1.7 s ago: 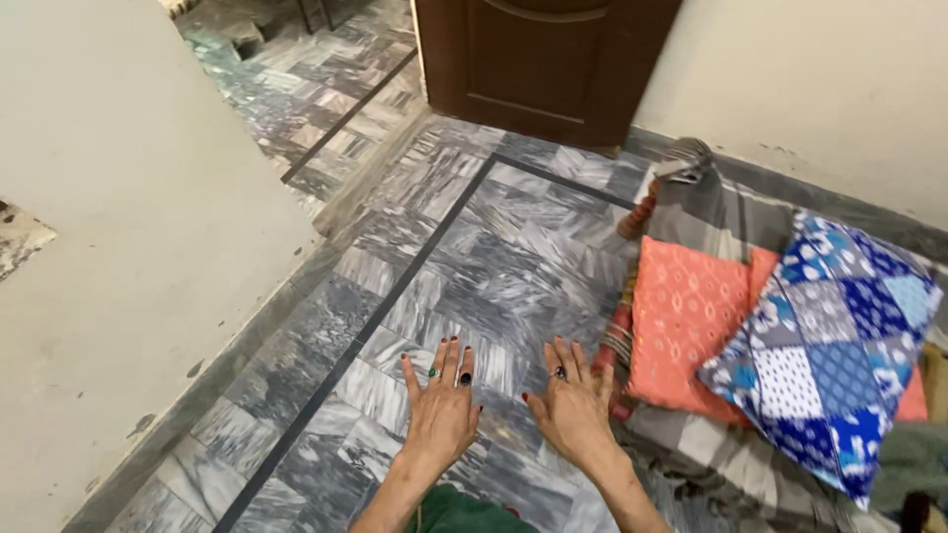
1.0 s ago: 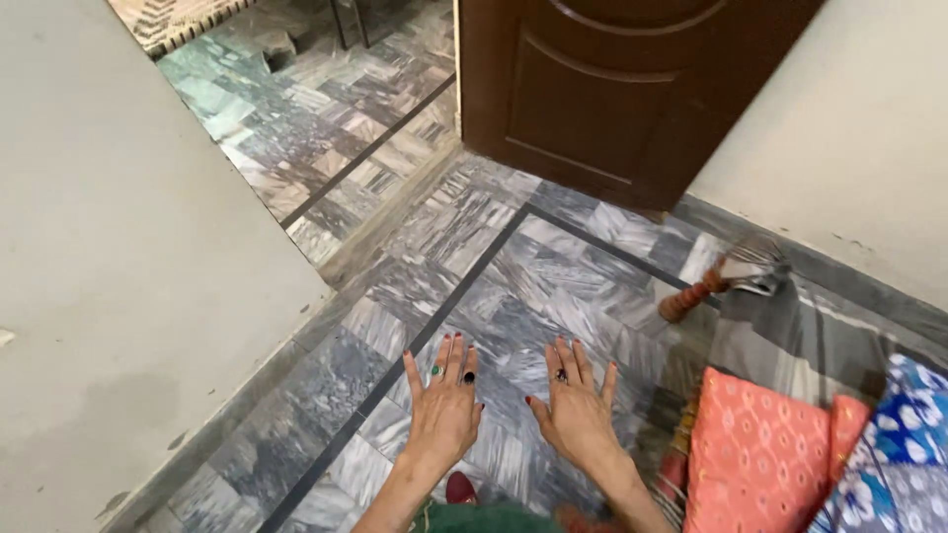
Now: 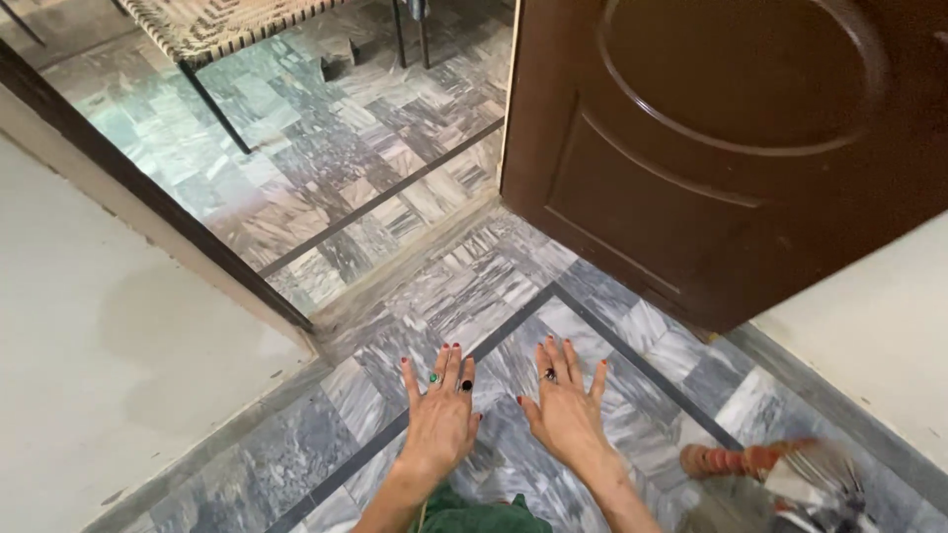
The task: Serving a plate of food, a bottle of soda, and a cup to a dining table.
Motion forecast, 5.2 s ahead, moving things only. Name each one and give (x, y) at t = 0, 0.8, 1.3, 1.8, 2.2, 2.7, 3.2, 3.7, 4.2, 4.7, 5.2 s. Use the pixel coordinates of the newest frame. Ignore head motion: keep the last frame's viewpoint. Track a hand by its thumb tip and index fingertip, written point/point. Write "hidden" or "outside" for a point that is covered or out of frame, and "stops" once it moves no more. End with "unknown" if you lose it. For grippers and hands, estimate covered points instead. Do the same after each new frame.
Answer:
left hand: (475, 417)/(466, 355) (414, 242)/(394, 198) (374, 196)/(349, 162) (380, 130)/(354, 100) (357, 119)/(330, 95) (306, 86)/(280, 64) (277, 46)/(248, 28) (247, 37)/(217, 23) (159, 40)/(122, 26) (103, 50)/(61, 43) (47, 32)/outside
right hand: (524, 401)/(543, 346) (436, 231)/(441, 188) (406, 180)/(403, 142) (399, 117)/(394, 87) (376, 107)/(367, 80) (314, 71)/(302, 46) (282, 40)/(264, 20) (249, 28)/(226, 8) (153, 28)/(121, 7) (91, 36)/(56, 21) (31, 23)/outside

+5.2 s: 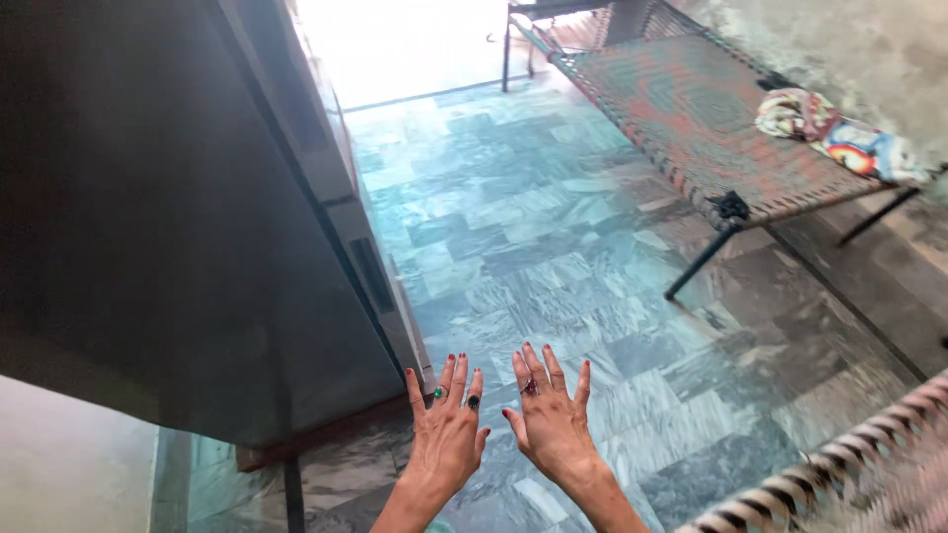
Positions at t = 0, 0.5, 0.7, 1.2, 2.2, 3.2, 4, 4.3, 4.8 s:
left hand: (485, 437)/(477, 370) (431, 324)/(404, 272) (412, 298)/(379, 249) (383, 256)/(338, 219) (368, 209)/(314, 169) (332, 186)/(260, 157) (307, 180)/(255, 160) (286, 182)/(230, 165) (288, 164)/(212, 122)
right hand: (506, 412)/(516, 353) (428, 306)/(420, 254) (406, 274)/(394, 223) (366, 226)/(354, 172) (370, 189)/(339, 130) (326, 150)/(313, 83) (303, 169)/(306, 74) (301, 176)/(295, 73) (289, 160)/(289, 42)

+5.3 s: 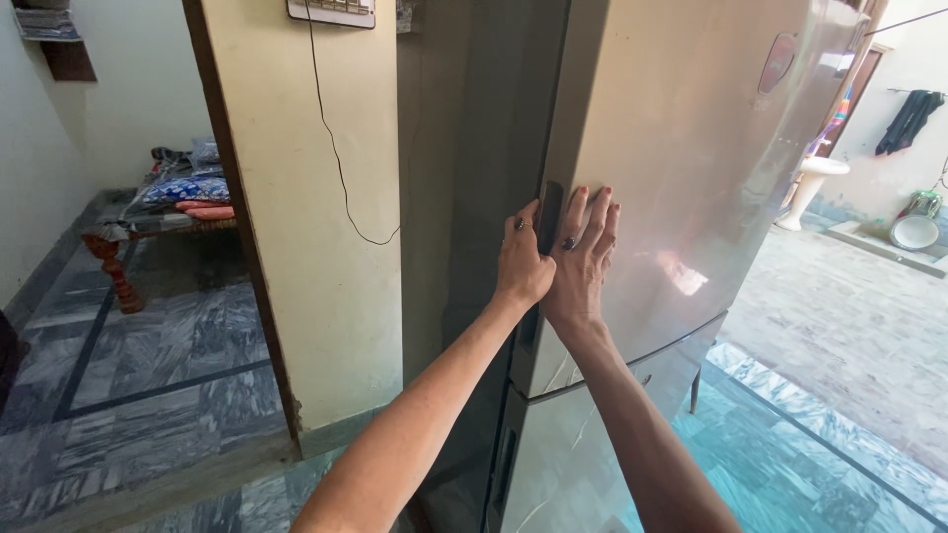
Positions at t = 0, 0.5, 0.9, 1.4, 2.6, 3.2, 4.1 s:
grey upper refrigerator door: (689, 185) (687, 181) (749, 206) (901, 261) outside (891, 255) (891, 255)
left hand: (540, 251)/(530, 201) (539, 259)/(538, 216) (654, 322)/(663, 280) (706, 377)/(721, 326) (709, 400)/(689, 342) (615, 290)/(611, 245) (561, 260)/(544, 213)
right hand: (526, 257)/(585, 194) (541, 253)/(593, 198) (670, 325)/(786, 262) (786, 428)/(855, 388) outside (646, 268)/(650, 236) (544, 222)/(550, 204)

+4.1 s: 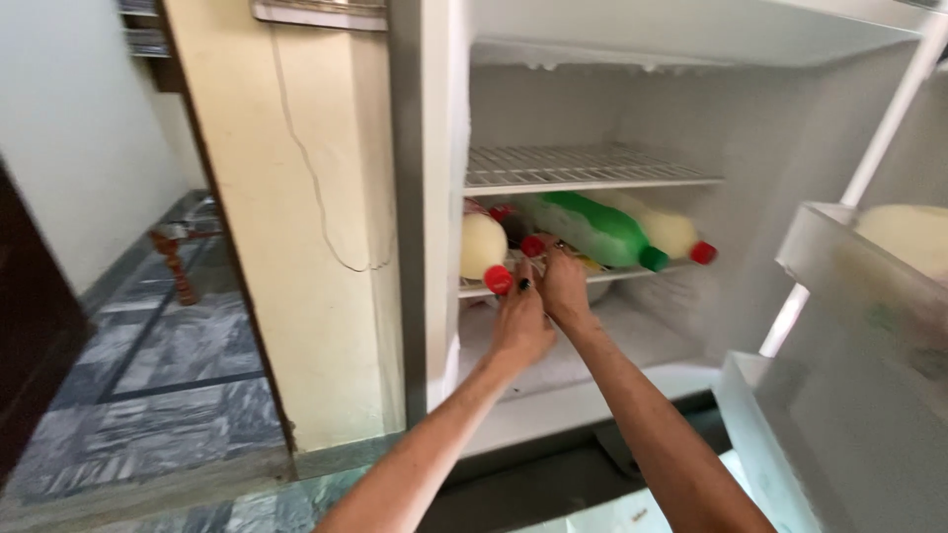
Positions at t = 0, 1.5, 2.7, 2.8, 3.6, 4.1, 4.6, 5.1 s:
grey upper refrigerator door: (874, 318) (874, 318) outside outside (634, 381) (638, 355) (611, 350) outside
cola bottle with red cap and label: (518, 234) (589, 468) outside outside outside outside outside outside
left hand: (539, 320)/(520, 257) (631, 489)/(586, 395) outside outside outside outside/(360, 525) outside/(353, 502) outside/(314, 493)
right hand: (530, 264)/(540, 242) (621, 386)/(643, 372) outside outside outside outside/(526, 512) outside/(482, 457) outside/(333, 528)

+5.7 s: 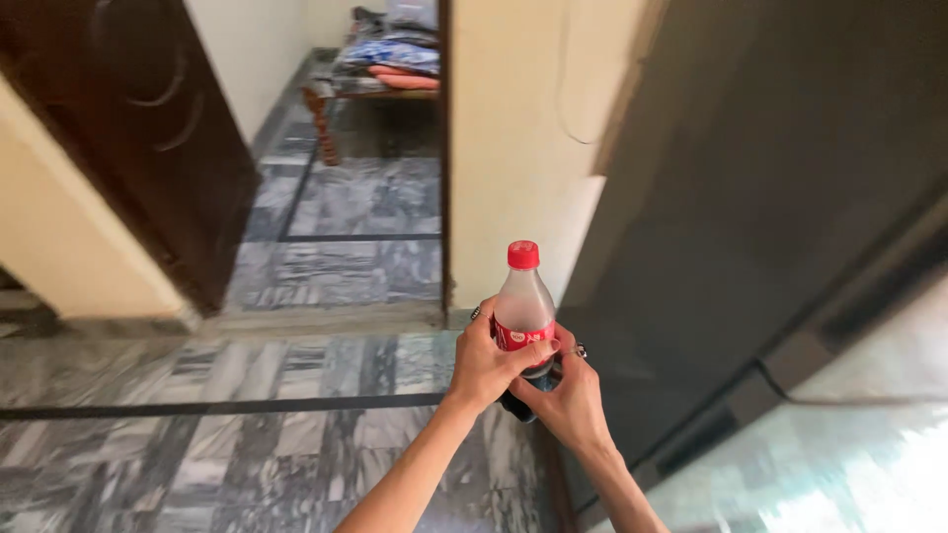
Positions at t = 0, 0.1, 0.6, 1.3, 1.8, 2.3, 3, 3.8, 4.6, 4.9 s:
cola bottle with red cap and label: (524, 335) (505, 324) (432, 273) (283, 216) (256, 196) (279, 141) (287, 106) (351, 69) (432, 49) (448, 43)
left hand: (548, 344)/(518, 301) (527, 332)/(497, 292) (443, 275)/(416, 252) (290, 218)/(265, 197) (260, 196)/(241, 179) (285, 141)/(270, 128) (289, 104)/(279, 96) (352, 70)/(350, 63) (430, 49)/(431, 43) (446, 41)/(448, 36)
right hand: (509, 377)/(540, 324) (491, 367)/(519, 317) (427, 307)/(445, 254) (279, 244)/(295, 209) (251, 218)/(270, 195) (274, 156)/(287, 138) (280, 117)/(296, 106) (343, 73)/(359, 68) (423, 56)/(438, 50) (440, 51)/(455, 46)

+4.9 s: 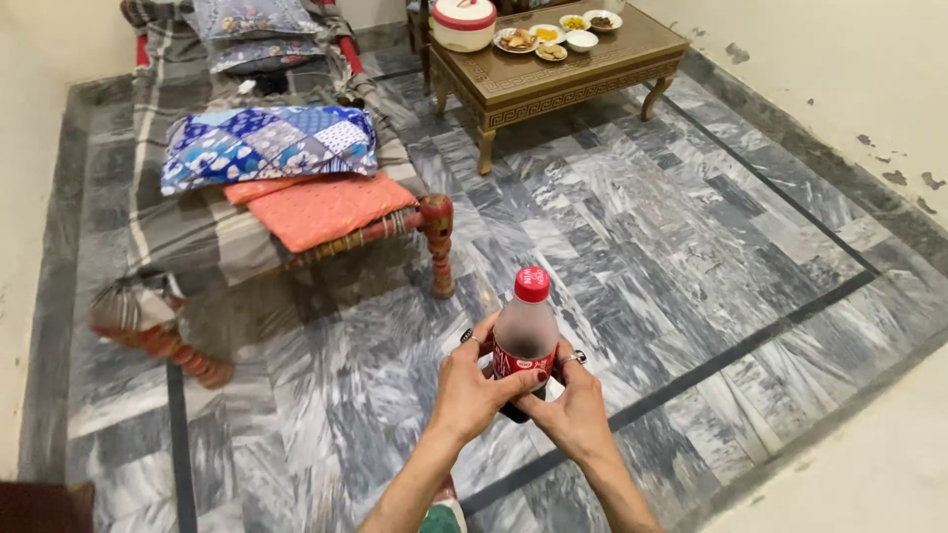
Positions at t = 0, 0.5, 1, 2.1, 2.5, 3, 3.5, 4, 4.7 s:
cola bottle with red cap and label: (524, 352) (533, 226) (630, 135) (625, 15) (621, 0) outside outside outside outside
left hand: (535, 378)/(508, 316) (541, 242)/(520, 197) (637, 148)/(619, 111) (631, 17)/(618, 4) (627, 1)/outside outside outside outside outside
right hand: (511, 390)/(534, 338) (520, 251)/(544, 213) (618, 151)/(639, 125) (616, 25)/(634, 10) (614, 3)/outside outside outside outside outside

